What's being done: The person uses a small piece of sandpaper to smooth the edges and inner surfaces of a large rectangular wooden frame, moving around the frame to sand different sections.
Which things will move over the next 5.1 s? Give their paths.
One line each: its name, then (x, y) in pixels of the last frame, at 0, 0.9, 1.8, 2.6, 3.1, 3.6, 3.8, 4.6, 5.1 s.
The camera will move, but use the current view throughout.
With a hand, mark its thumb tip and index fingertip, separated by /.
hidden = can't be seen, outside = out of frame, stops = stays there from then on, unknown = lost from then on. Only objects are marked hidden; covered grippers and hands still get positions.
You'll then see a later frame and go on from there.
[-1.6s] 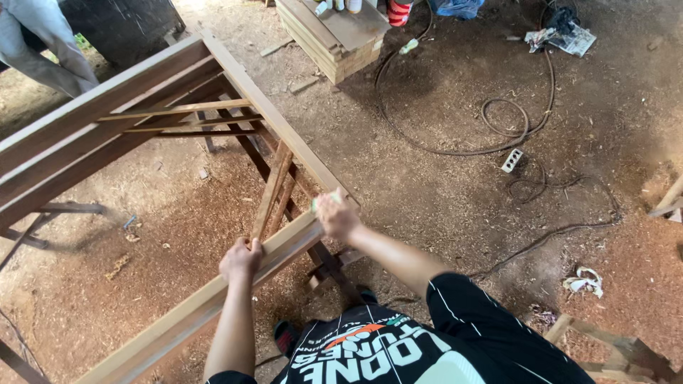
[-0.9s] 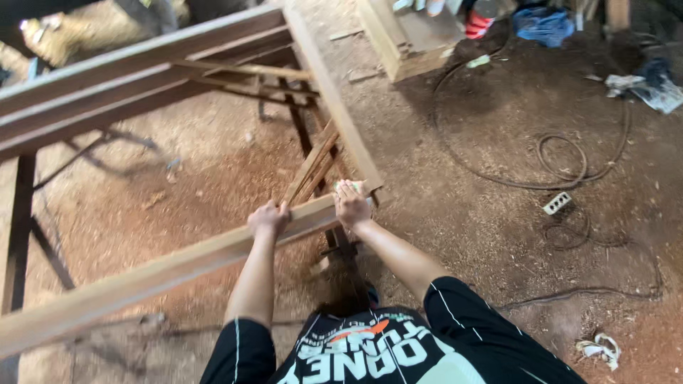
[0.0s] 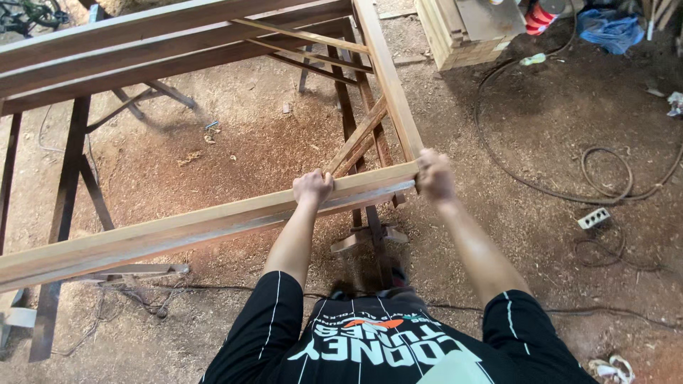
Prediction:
small green sandpaper piece: (424, 171) (407, 130) (420, 155) (421, 160) (423, 157) (412, 149) (405, 125) (425, 153) (421, 144)
left hand: (327, 174)/(320, 183) (327, 175)/(322, 183) (323, 175)/(320, 183) (326, 167)/(323, 168) (410, 149)/(392, 141) (384, 145)/(381, 147) (385, 146)/(382, 149) (411, 138)/(387, 144) (407, 131)/(386, 144)
right hand: (422, 156)/(418, 170) (413, 139)/(406, 137) (444, 162)/(423, 158) (439, 158)/(422, 161) (443, 153)/(430, 164) (430, 147)/(417, 156) (420, 137)/(407, 136) (435, 143)/(425, 149) (439, 143)/(431, 151)

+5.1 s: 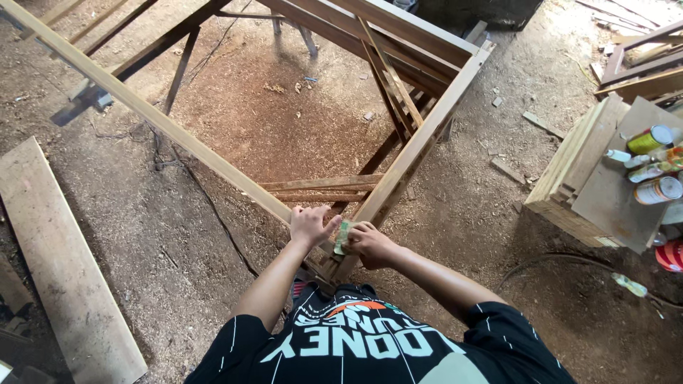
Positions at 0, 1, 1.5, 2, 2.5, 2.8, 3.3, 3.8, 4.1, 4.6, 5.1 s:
small green sandpaper piece: (343, 237) (349, 229) (355, 224) (361, 211) (363, 208) (351, 230) (355, 225) (362, 215) (376, 179) (386, 169) (395, 153)
left hand: (340, 216)/(327, 209) (335, 213)/(326, 212) (335, 212)/(326, 215) (332, 211)/(325, 212) (329, 213)/(322, 221) (330, 213)/(319, 223) (333, 211)/(321, 221) (342, 231)/(326, 221) (344, 235)/(328, 214) (354, 231)/(338, 203) (363, 197)/(352, 195)
right hand: (359, 252)/(343, 250) (356, 248)/(343, 244) (358, 241)/(343, 235) (354, 231)/(349, 235) (357, 221)/(351, 215) (352, 244)/(343, 237) (354, 234)/(346, 230) (360, 232)/(354, 226) (371, 191)/(367, 186) (378, 177)/(374, 178) (386, 164)/(387, 167)

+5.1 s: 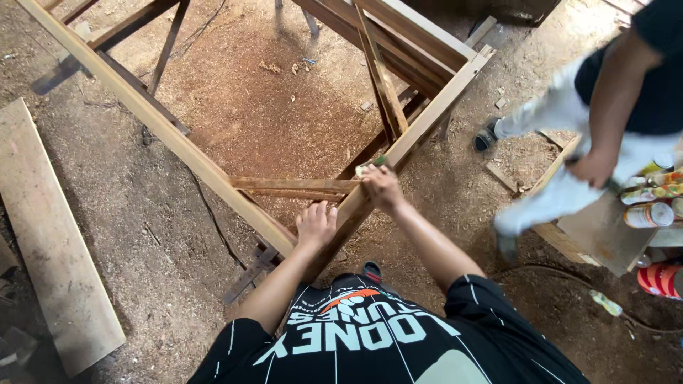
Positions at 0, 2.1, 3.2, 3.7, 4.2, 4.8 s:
small green sandpaper piece: (371, 166) (377, 168) (400, 141) (403, 139) (391, 157) (387, 163)
left hand: (334, 209)/(325, 204) (331, 212)/(327, 213) (342, 194)/(336, 200) stops
right hand: (361, 177)/(362, 179) (367, 183)/(372, 193) (400, 152)/(396, 147) (403, 145)/(399, 154) (393, 165)/(396, 178) (394, 172)/(392, 187)

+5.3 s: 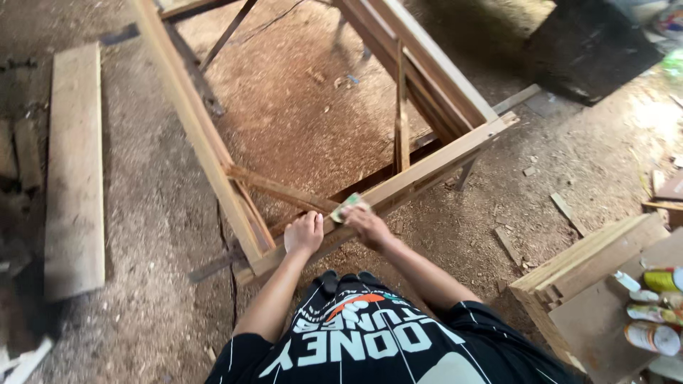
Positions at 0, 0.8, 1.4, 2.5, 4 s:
small green sandpaper piece: (349, 208) (337, 217) (343, 207) (371, 193) (431, 149)
left hand: (319, 216)/(315, 220) (319, 220)/(316, 222) (320, 218)/(316, 221) (328, 221)/(318, 209) (395, 183)/(388, 166)
right hand: (350, 223)/(348, 221) (346, 231)/(336, 221) (351, 218)/(344, 216) (374, 206)/(368, 202) (429, 155)/(425, 155)

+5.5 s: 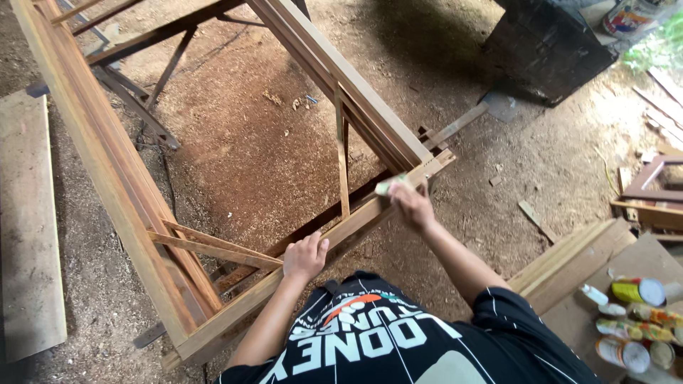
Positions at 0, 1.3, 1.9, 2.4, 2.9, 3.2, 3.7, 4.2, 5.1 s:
small green sandpaper piece: (392, 186) (394, 177) (416, 168) (423, 157) (425, 162) (429, 152) (424, 146) (419, 147) (389, 125)
left hand: (326, 238)/(319, 234) (330, 232)/(321, 223) (379, 199)/(368, 190) (380, 193)/(368, 192) (382, 192)/(368, 194) (381, 193)/(367, 195) (379, 191)/(369, 198) (378, 192)/(371, 200) (376, 190)/(368, 193)
right hand: (390, 197)/(385, 190) (395, 185)/(386, 181) (413, 176)/(405, 172) (419, 170)/(414, 163) (426, 177)/(419, 169) (433, 167)/(424, 158) (427, 159)/(420, 152) (422, 161)/(415, 154) (393, 133)/(385, 131)

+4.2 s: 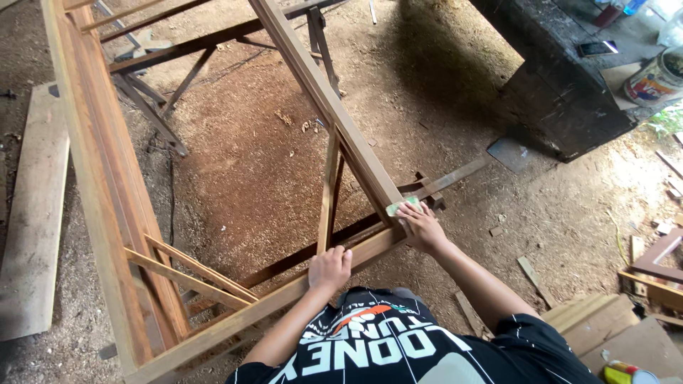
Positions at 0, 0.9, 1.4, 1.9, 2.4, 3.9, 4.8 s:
small green sandpaper piece: (402, 206) (375, 178) (379, 172) (389, 185) (406, 196) (394, 198) (382, 180)
left hand: (349, 250)/(342, 256) (348, 249)/(341, 247) (352, 242)/(345, 237) (378, 221)/(368, 218) (376, 220)/(367, 220) (377, 224)/(371, 230) (375, 224)/(370, 234)
right hand: (402, 221)/(398, 211) (378, 188)/(371, 183) (387, 181)/(377, 176) (397, 190)/(383, 184) (418, 203)/(404, 201) (399, 212)/(393, 205) (383, 190)/(375, 178)

